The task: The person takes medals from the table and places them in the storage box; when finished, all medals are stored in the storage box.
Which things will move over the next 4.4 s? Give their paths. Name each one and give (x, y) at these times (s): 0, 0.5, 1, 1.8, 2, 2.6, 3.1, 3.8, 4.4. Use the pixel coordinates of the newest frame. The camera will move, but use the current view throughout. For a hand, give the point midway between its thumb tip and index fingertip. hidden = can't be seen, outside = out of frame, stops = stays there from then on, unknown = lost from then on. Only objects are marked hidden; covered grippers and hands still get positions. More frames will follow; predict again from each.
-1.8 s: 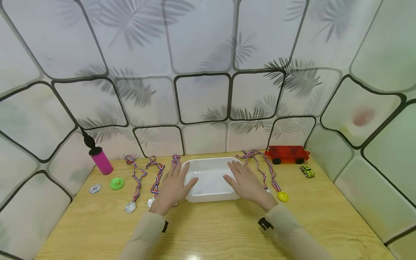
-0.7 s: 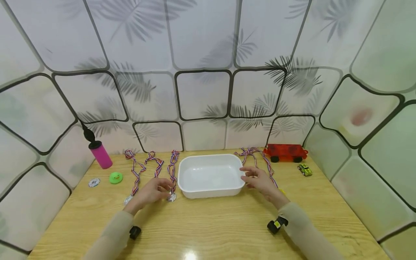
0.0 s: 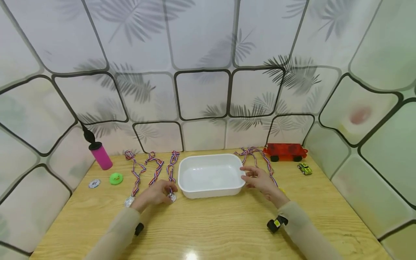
silver medal with striped ribbon: (172, 197) (172, 196) (171, 182) (167, 156) (167, 152) (168, 136) (166, 122) (172, 112) (193, 133)
left hand: (175, 197) (174, 194) (173, 179) (169, 152) (168, 148) (171, 134) (168, 118) (176, 110) (194, 130)

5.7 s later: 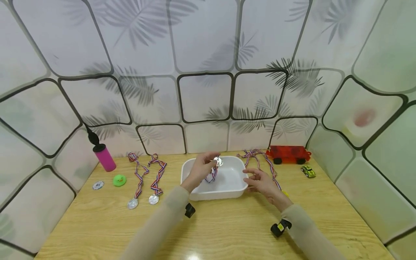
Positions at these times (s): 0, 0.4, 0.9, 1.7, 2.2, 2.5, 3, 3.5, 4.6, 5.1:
silver medal with striped ribbon: (218, 162) (224, 165) (227, 167) (231, 171) (232, 176) (234, 177) stops
left hand: (218, 157) (223, 161) (226, 162) (228, 169) (230, 174) (231, 176) (230, 174) (222, 171) (170, 176) (159, 189)

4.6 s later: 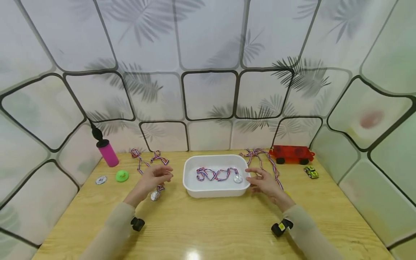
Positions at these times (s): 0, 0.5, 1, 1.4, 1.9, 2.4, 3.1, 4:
silver medal with striped ribbon: (155, 196) (155, 196) (157, 196) (158, 196) (159, 194) (164, 182) (168, 167) (175, 157)
left hand: (172, 173) (161, 186) (161, 196) (162, 196) (164, 194) (168, 179) (171, 166) (175, 154)

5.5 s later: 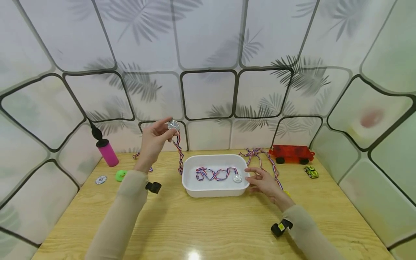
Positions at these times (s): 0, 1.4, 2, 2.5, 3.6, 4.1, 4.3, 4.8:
silver medal with striped ribbon: (174, 126) (193, 130) (204, 141) (211, 153) (223, 172) (224, 176) (226, 176) (228, 179)
left hand: (174, 123) (195, 127) (205, 139) (213, 150) (223, 169) (223, 174) stops

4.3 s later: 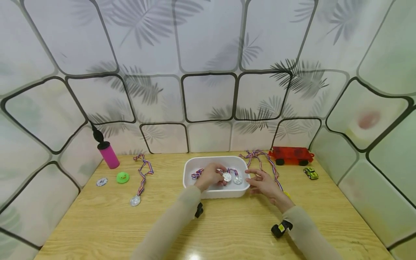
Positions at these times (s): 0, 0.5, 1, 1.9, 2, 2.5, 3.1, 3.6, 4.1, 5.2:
left hand: (225, 176) (225, 179) (225, 177) (209, 171) (205, 170) (183, 173) (157, 181) (143, 189) (137, 197) (144, 197)

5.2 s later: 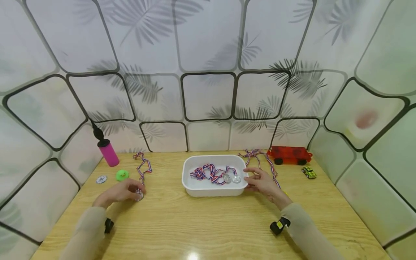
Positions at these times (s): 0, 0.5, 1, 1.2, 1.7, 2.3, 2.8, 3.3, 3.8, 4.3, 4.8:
silver medal with striped ribbon: (139, 194) (149, 171) (154, 145) (156, 138) (165, 123) (178, 111) (193, 128) (202, 147) (213, 166) (217, 175) (218, 178)
left hand: (143, 195) (151, 167) (157, 142) (159, 135) (167, 120) (180, 110) (195, 126) (204, 144) (216, 163) (219, 173) (219, 178)

